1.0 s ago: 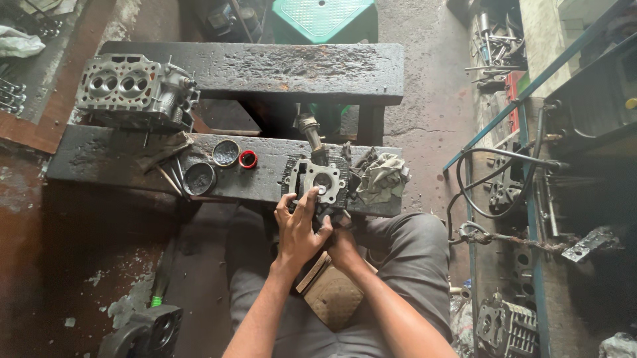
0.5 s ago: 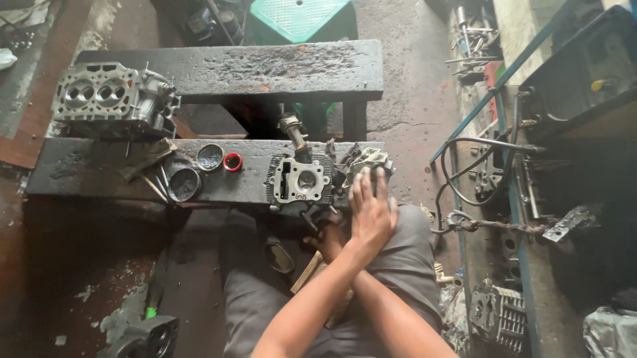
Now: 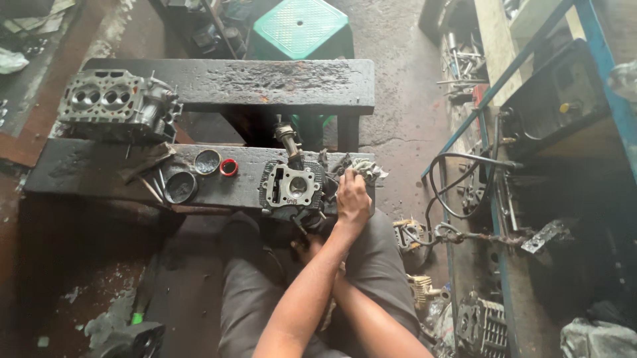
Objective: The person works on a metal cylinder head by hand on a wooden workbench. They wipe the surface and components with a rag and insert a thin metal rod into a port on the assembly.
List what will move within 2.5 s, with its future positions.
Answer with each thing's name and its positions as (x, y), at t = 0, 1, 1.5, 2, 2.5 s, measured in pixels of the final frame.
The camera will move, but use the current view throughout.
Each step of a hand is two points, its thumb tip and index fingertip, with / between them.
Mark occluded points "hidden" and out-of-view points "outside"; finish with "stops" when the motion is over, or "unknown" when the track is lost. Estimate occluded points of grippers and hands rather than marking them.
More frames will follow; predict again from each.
left hand: (359, 187)/(361, 181) (314, 237)/(304, 224) (302, 235)/(299, 229) (321, 233)/(316, 227) (317, 235)/(313, 233)
right hand: (303, 248)/(298, 246) (352, 175)/(374, 161) (356, 175)/(361, 172) (355, 222)/(356, 217) (326, 232)/(322, 229)

